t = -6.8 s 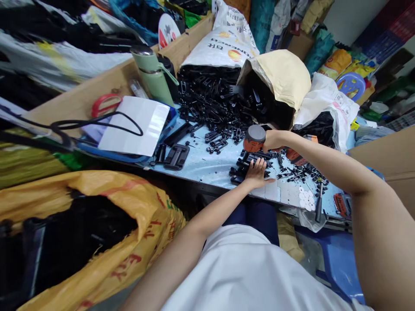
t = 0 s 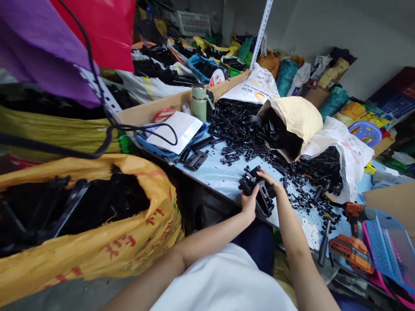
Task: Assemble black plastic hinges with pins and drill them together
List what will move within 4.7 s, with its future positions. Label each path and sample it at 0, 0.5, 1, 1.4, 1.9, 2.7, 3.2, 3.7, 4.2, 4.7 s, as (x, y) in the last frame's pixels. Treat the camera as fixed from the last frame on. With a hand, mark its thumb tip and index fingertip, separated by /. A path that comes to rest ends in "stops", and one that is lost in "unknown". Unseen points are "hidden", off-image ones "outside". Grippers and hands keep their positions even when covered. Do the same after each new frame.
batch of black plastic hinges: (258, 190) (157, 173) (80, 192) (86, 197) stops
black plastic hinge body: hidden hidden hidden hidden hidden hidden hidden hidden (269, 203) (280, 190)
short black plastic link: hidden hidden hidden hidden hidden hidden (257, 174) (257, 174) (255, 168) (254, 193)
left hand: (259, 187)/(252, 186) (141, 165)/(146, 164) (59, 196)/(10, 200) (91, 204)/(38, 198) (203, 181)/(199, 173) (245, 162)/(234, 152) (257, 167)/(249, 157) (241, 174)/(242, 171) (253, 174)/(255, 170) (250, 198)/(252, 190)
right hand: (254, 173)/(257, 167) (122, 140)/(140, 126) (129, 193)/(127, 186) (131, 191)/(146, 192) (244, 207)/(242, 210) (266, 212)/(263, 214) (272, 149)/(274, 147) unknown

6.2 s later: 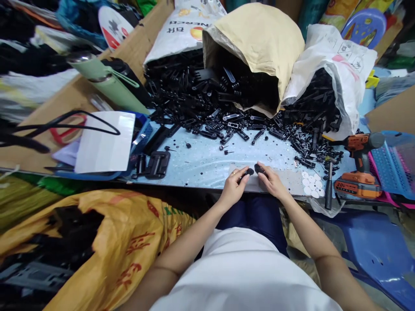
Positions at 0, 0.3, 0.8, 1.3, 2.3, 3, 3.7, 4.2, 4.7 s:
black plastic hinge body: (261, 171) (256, 173) (249, 172) (253, 178) (243, 178) (239, 179) (244, 175) (244, 175) (251, 177)
short black plastic link: (248, 173) (248, 175) (244, 171) hidden hidden (250, 182) (237, 183) (237, 183) hidden
long black plastic hinge arm: hidden hidden hidden hidden (264, 189) (266, 183) (266, 181) (266, 181) (272, 180)
left hand: (248, 175)/(250, 167) (249, 178)/(252, 169) (244, 174)/(245, 164) (247, 179)/(258, 177) (256, 184)/(255, 175) (257, 189)/(252, 179) (227, 158)/(230, 155) (222, 171)/(227, 175) (254, 188)/(253, 171)
right hand: (256, 175)/(253, 165) (256, 176)/(249, 164) (248, 176)/(244, 162) (310, 131)/(312, 134) (265, 194)/(268, 191) (261, 185)/(264, 182) (265, 139)/(264, 136) (265, 168)/(261, 164) (259, 178)/(254, 174)

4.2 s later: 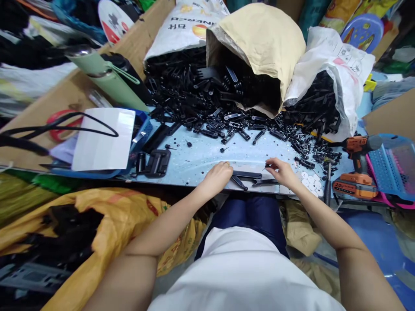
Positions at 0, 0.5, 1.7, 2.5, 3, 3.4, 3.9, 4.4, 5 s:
black plastic hinge body: (246, 175) (253, 178) (266, 218) (255, 143) (247, 143) stops
black plastic hinge body: hidden hidden hidden hidden (247, 125) (259, 176) (258, 174) (253, 180) (266, 173)
short black plastic link: hidden hidden hidden hidden hidden (212, 137) (248, 165) (251, 167) (256, 169)
left hand: (224, 171)/(229, 175) (255, 188)/(255, 172) (255, 199)/(253, 203) (263, 150)/(256, 138) (199, 130)/(193, 127) (217, 139)/(212, 133) (249, 168)/(251, 160) (249, 154)/(252, 142) (258, 172)/(261, 164)
right hand: (267, 168)/(263, 164) (261, 178)/(256, 174) (281, 213)/(279, 208) (251, 106)/(249, 103) (251, 138)/(248, 133) (274, 180)/(266, 177) (259, 161)/(250, 154) (251, 184)/(242, 176) (265, 168)/(258, 155)

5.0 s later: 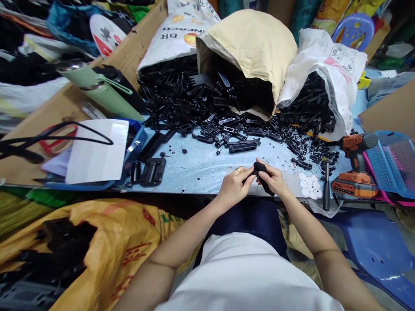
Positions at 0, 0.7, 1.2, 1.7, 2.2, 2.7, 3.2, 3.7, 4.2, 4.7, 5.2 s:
black plastic hinge body: (263, 176) (259, 171) (250, 179) (249, 180) (244, 181) (242, 185) (239, 184) (248, 178) stops
short black plastic link: (252, 173) (253, 173) (254, 180) (254, 186) (254, 191) (254, 187) (251, 188) (239, 187) stops
long black plastic hinge arm: hidden hidden hidden hidden (266, 192) (268, 191) (265, 189) (274, 183) (274, 183) (274, 183) (268, 182)
left hand: (253, 176)/(256, 168) (251, 171)/(256, 161) (246, 181)/(256, 179) (242, 182)/(248, 177) (253, 184)/(255, 179) (259, 198)/(254, 183) (259, 196)/(252, 186) (219, 152)/(222, 154) (230, 169)/(225, 175) (237, 171)/(233, 176) (237, 173)/(232, 172)
right hand: (260, 172)/(253, 158) (255, 175)/(254, 156) (292, 129)/(296, 122) (308, 126)/(317, 120) (270, 195)/(272, 191) (267, 195)/(270, 191) (267, 193)/(270, 188) (277, 152)/(275, 149) (285, 139)/(282, 136) (265, 169)/(270, 170) (259, 176)/(263, 179)

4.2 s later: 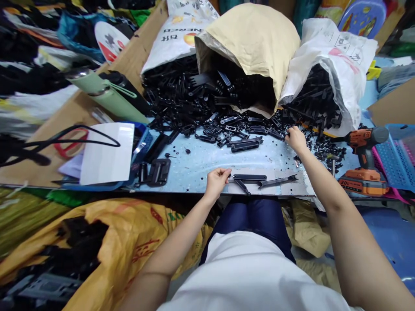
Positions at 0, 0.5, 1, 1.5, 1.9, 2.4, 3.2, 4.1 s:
black plastic hinge body: (250, 177) (250, 177) (250, 177) (255, 179) (255, 179) (254, 181) (270, 201) (247, 138)
left hand: (232, 168)/(228, 175) (239, 170)/(235, 175) (239, 172)/(234, 171) (263, 191)/(261, 175) (263, 187)/(260, 174) (261, 188)/(258, 177) (263, 221)/(272, 186) (214, 119)/(215, 116)
right hand: (288, 136)/(285, 134) (268, 168)/(273, 169) (262, 175)/(266, 177) (261, 174)/(265, 177) (267, 186)/(262, 177) (268, 189)/(277, 179) (267, 174)/(260, 163) (254, 94)/(256, 95)

